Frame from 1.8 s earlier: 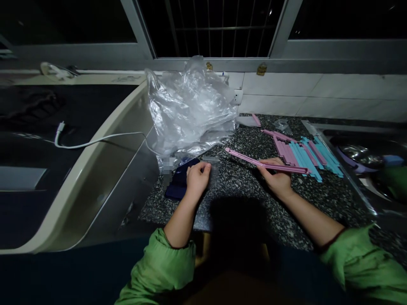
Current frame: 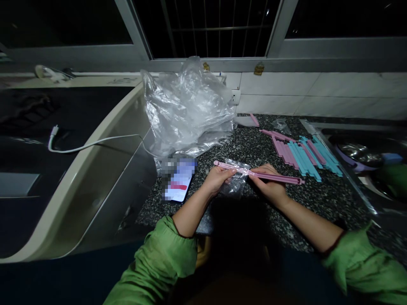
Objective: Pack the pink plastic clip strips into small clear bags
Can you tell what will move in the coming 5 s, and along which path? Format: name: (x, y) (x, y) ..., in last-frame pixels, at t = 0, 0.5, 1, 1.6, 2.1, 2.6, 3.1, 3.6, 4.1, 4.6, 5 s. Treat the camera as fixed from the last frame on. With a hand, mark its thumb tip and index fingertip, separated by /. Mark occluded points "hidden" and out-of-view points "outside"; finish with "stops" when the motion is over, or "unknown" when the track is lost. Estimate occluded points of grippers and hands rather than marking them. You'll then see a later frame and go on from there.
pink plastic clip strip: (249, 173) (249, 173) (247, 170) (249, 171) (242, 170) (237, 169) stops

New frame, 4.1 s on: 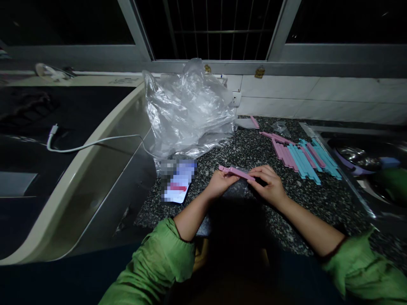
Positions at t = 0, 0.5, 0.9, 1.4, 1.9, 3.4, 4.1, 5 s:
pink plastic clip strip: (237, 172) (238, 171) (238, 171) (238, 171) (238, 172) (236, 174) (241, 175) (247, 169)
left hand: (243, 177)/(242, 175) (244, 176)/(240, 173) (245, 176)/(238, 174) (242, 177)/(237, 173) (241, 177)/(237, 173) (236, 169)/(231, 174) (239, 172)/(235, 173) (239, 176)/(238, 181)

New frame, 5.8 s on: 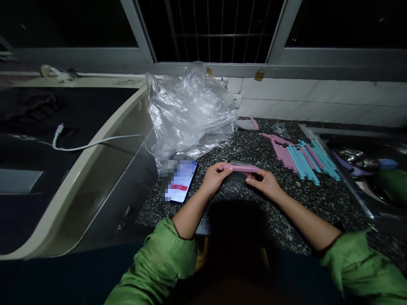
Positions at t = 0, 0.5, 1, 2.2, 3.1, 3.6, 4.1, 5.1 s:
pink plastic clip strip: (242, 169) (240, 168) (240, 161) (254, 122) (251, 124) stops
small clear zip bag: (240, 178) (238, 177) (241, 171) (245, 124) stops
small clear zip bag: (280, 130) (280, 130) (280, 130) (280, 130) (279, 128) (269, 135) (256, 144) (244, 168)
left hand: (235, 168)/(233, 167) (233, 166)/(231, 166) (236, 166)/(234, 169) (254, 146)/(252, 136) (251, 138)/(249, 133) (248, 142)/(248, 139) (244, 156)/(245, 151) (234, 167)/(236, 169)
right hand: (245, 179)/(245, 176) (248, 172)/(249, 167) (250, 167)/(250, 164) (255, 130)/(256, 133) (276, 121)/(282, 123) unknown

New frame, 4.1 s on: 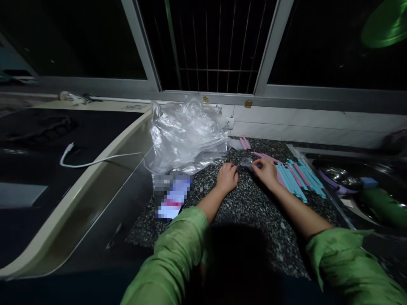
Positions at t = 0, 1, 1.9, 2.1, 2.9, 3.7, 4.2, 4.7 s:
small clear zip bag: (247, 163) (235, 185) stops
left hand: (236, 173)/(238, 169) (227, 184)/(228, 186) (225, 183)/(226, 185) (227, 183)/(227, 183) (230, 190)/(232, 189) (230, 191)/(232, 188) (230, 185)/(231, 186) (225, 182)/(226, 184)
right hand: (253, 164)/(253, 164) (246, 186)/(245, 181) (249, 183)/(248, 185) (250, 184)/(248, 185) (248, 183)/(247, 182) (248, 185)/(247, 186) (246, 188)/(245, 189) (253, 184)/(253, 187)

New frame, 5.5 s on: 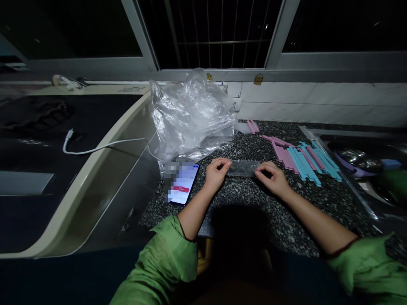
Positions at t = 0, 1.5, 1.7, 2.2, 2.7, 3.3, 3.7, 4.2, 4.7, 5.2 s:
small clear zip bag: (244, 169) (245, 178) (243, 181) (245, 185) (244, 188) stops
left hand: (230, 162)/(231, 165) (239, 171)/(238, 169) (240, 172)/(240, 173) (241, 175)/(239, 177) (241, 175)/(238, 177) (242, 174)/(240, 177) (242, 176)/(241, 178) (244, 177)/(243, 178) (240, 174)/(236, 173) (236, 170)/(235, 169)
right hand: (255, 171)/(256, 173) (252, 174)/(254, 178) (251, 176)/(251, 179) stops

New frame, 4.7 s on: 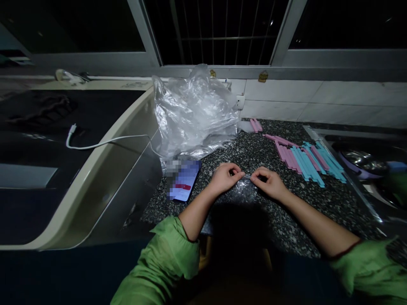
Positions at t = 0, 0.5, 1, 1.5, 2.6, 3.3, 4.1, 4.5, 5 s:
small clear zip bag: (245, 188) (243, 187) (244, 189) (244, 189) (244, 189) (247, 181) (253, 176) (245, 173) (241, 172)
left hand: (242, 173)/(238, 172) (238, 169)/(237, 168) (244, 177)/(243, 179) (242, 178)/(243, 180) (243, 175)/(242, 177) (244, 179)/(243, 181) (249, 183)/(248, 184) (241, 170)/(241, 173) (238, 168)/(238, 173)
right hand: (250, 176)/(252, 181) (250, 176)/(252, 180) (249, 177)/(251, 182) (249, 178)/(250, 182) (249, 176)/(250, 178) (254, 172)/(256, 175) (256, 169)/(258, 172) (248, 176)/(251, 179) (284, 142)/(286, 143)

